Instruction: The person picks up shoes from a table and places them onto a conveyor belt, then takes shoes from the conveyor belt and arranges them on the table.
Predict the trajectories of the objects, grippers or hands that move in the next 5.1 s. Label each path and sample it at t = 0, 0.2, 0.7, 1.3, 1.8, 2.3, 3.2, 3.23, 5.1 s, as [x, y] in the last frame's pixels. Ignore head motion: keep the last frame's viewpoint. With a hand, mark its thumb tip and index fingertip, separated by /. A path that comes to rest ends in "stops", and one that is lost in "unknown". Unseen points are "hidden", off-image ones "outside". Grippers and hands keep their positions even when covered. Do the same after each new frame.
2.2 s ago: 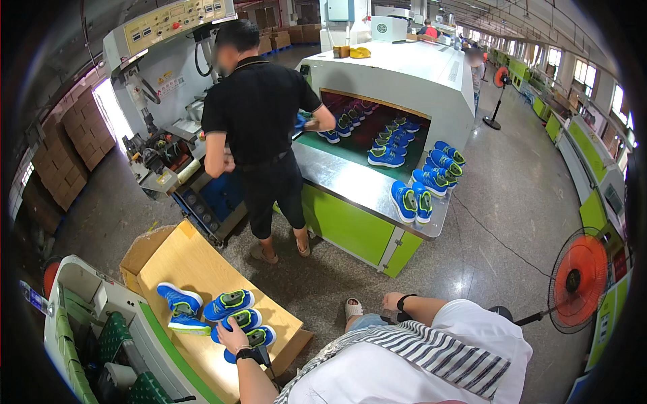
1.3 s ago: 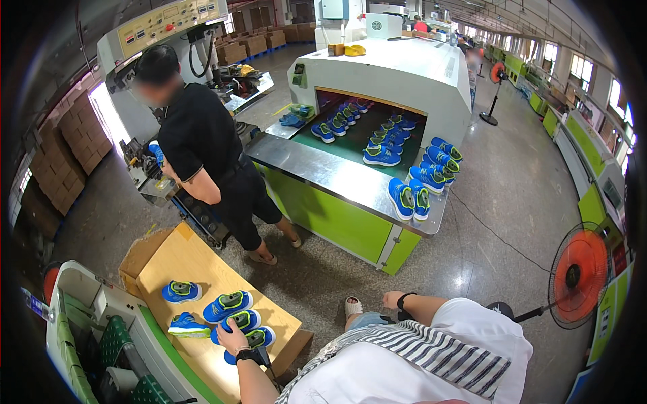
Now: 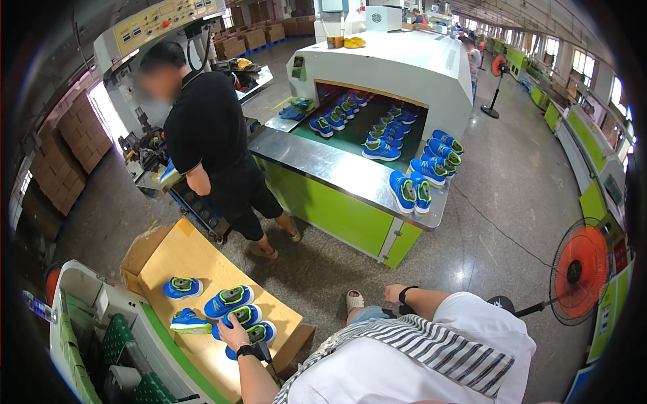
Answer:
blue sneaker with green trim: [190, 321] [190, 321] [190, 321] [190, 321] [190, 321] [190, 321] [185, 312] [189, 312] outside
blue sneaker with green trim: [183, 287] [183, 287] [183, 287] [183, 287] [183, 287] [184, 298] [195, 279] [198, 272] [110, 359]
blue sneaker with green trim: hidden [164, 277] [164, 277] [164, 277] [164, 277] [164, 277] [164, 277] [164, 277] [177, 285]
right hand: [386, 300]/[386, 297] [387, 300]/[387, 297] [389, 293]/[390, 292] [387, 285]/[389, 283] [270, 273]/[267, 270] [197, 295]/[186, 283] [207, 277]/[197, 270] [208, 267]/[203, 261] [202, 262]/[195, 251]

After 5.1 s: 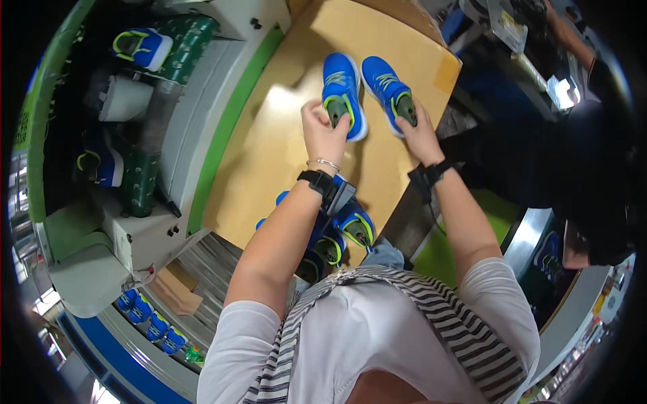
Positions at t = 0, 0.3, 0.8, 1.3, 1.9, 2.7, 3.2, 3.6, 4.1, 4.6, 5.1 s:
blue sneaker with green trim: [353, 219] [353, 219] [353, 219] [353, 219] [353, 219] [338, 201] [338, 201] [286, 117] [192, 29] [128, 36] [128, 36]
blue sneaker with green trim: [342, 93] [341, 92] [129, 187] [116, 187] [98, 197] [98, 197] [98, 197] [98, 197] [98, 197] hidden hidden
blue sneaker with green trim: [389, 93] [390, 109] [220, 83] [131, 73] hidden hidden hidden [110, 94] [110, 94] hidden hidden
blue sneaker with green trim: hidden hidden hidden [230, 171] [230, 171] [206, 188] [144, 217] [134, 215] [120, 210] [104, 201] [104, 201]
blue sneaker with green trim: hidden hidden hidden hidden hidden hidden hidden hidden hidden [242, 200] [289, 145]
left hand: [355, 122]/[321, 105] [351, 112]/[322, 82] [158, 189]/[121, 195] [131, 175]/[108, 195] [235, 186]/[199, 165] [202, 199]/[231, 175] [155, 215]/[169, 187] [147, 220]/[152, 195] [141, 226]/[151, 191] [138, 223]/[143, 188] [204, 210]/[208, 188]
right hand: [397, 118]/[412, 97] [386, 136]/[409, 113] [280, 84]/[300, 42] [176, 59]/[170, 20] [307, 116]/[312, 98] [353, 232]/[358, 190] [359, 225]/[361, 185] [311, 137]/[322, 104] [185, 50]/[195, 19] [196, 121]/[185, 83] [313, 158]/[316, 121]

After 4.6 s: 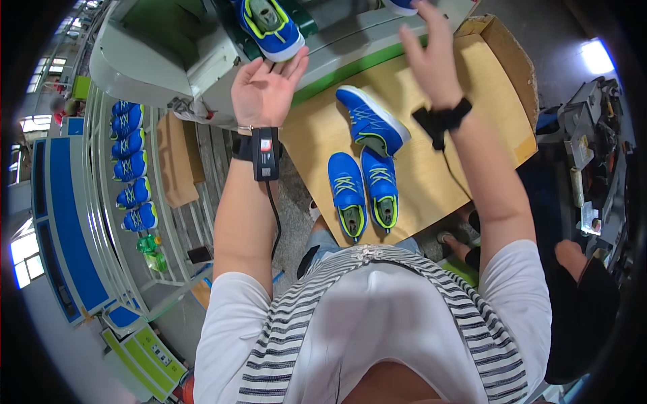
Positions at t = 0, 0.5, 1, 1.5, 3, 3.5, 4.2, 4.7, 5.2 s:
blue sneaker with green trim: [372, 119] [405, 117] [414, 174] [414, 186] stops
left hand: [262, 60]/[285, 43] [322, 104]/[329, 94] [380, 201]/[385, 172] [387, 181]/[389, 159] [398, 175]/[398, 151] stops
right hand: [399, 40]/[412, 14] [413, 141]/[429, 118] [403, 204]/[424, 187] [384, 275]/[392, 273] [342, 294]/[345, 296] [340, 295]/[343, 296] stops

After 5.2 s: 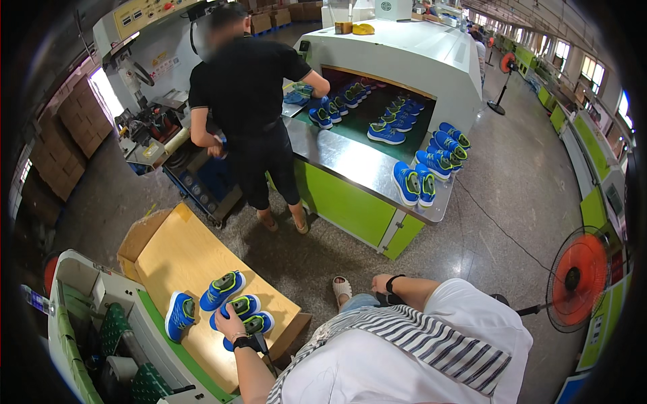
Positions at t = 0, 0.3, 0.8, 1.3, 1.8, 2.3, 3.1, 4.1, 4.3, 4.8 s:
blue sneaker with green trim: [222, 290] [222, 290] [222, 290] [222, 290] [222, 290] [222, 290] [152, 300] [110, 336] stops
blue sneaker with green trim: hidden [205, 271] [205, 271] [205, 271] [205, 271] [185, 281] [122, 369] stops
blue sneaker with green trim: hidden hidden hidden hidden hidden hidden [148, 252] [181, 265] [189, 263] [170, 327]
left hand: [227, 305]/[218, 309] [227, 303]/[218, 308] [230, 307]/[219, 311] [234, 299]/[223, 305] [237, 304]/[226, 309] [210, 310]/[205, 315] [166, 386]/[163, 366] [211, 350]/[212, 342] [213, 338]/[216, 332] [187, 348]/[190, 330]
right hand: [372, 292]/[374, 286] [372, 291]/[374, 285] [375, 289]/[377, 286] [374, 276]/[374, 272] [253, 260]/[241, 247] [199, 275]/[200, 269] [154, 281]/[143, 277] [193, 267]/[180, 255] [201, 264]/[194, 251] [191, 300]/[179, 301]

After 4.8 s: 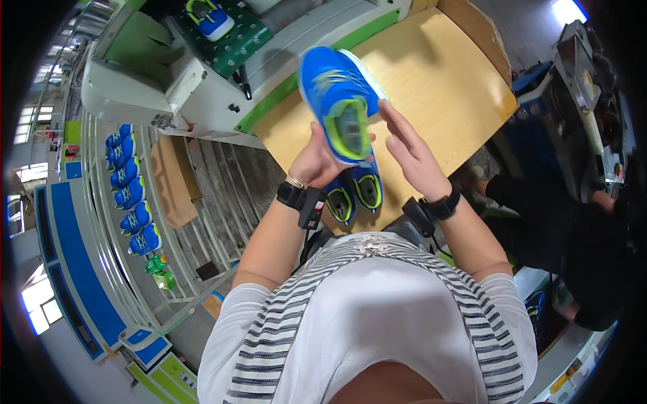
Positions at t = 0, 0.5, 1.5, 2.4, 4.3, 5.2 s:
blue sneaker with green trim: [368, 83] [373, 66] outside hidden outside hidden
blue sneaker with green trim: [337, 103] [249, 52] [198, 5] stops
blue sneaker with green trim: hidden hidden [408, 113] [324, 95] [392, 150] [395, 150]
left hand: [306, 119]/[343, 107] [226, 60]/[265, 47] [217, 77]/[260, 59] [355, 174]/[348, 154] [375, 182]/[372, 155] [362, 114]/[356, 89]
right hand: [388, 136]/[390, 104] [384, 95]/[392, 63] outside [358, 94]/[351, 64] [389, 173]/[408, 147] [391, 174]/[409, 148]

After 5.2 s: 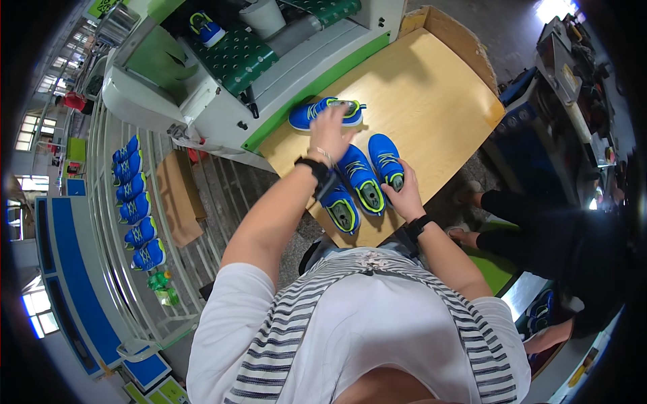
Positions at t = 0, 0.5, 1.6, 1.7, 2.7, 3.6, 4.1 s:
blue sneaker with green trim: [386, 162] [385, 164] [391, 174] stops
blue sneaker with green trim: [326, 113] [306, 135] [304, 129] [305, 128] [302, 137] [308, 138] [308, 132]
left hand: [354, 131]/[347, 109] [308, 148]/[293, 130] [307, 136]/[291, 119] [307, 136]/[291, 119] [313, 150]/[297, 128] [317, 147]/[301, 126] [309, 139]/[296, 121]
right hand: [385, 186]/[400, 160] [383, 188]/[398, 162] [357, 308]/[362, 309] [356, 306]/[361, 307] [362, 306]/[365, 307] [367, 310]/[372, 310] [363, 296]/[369, 295]

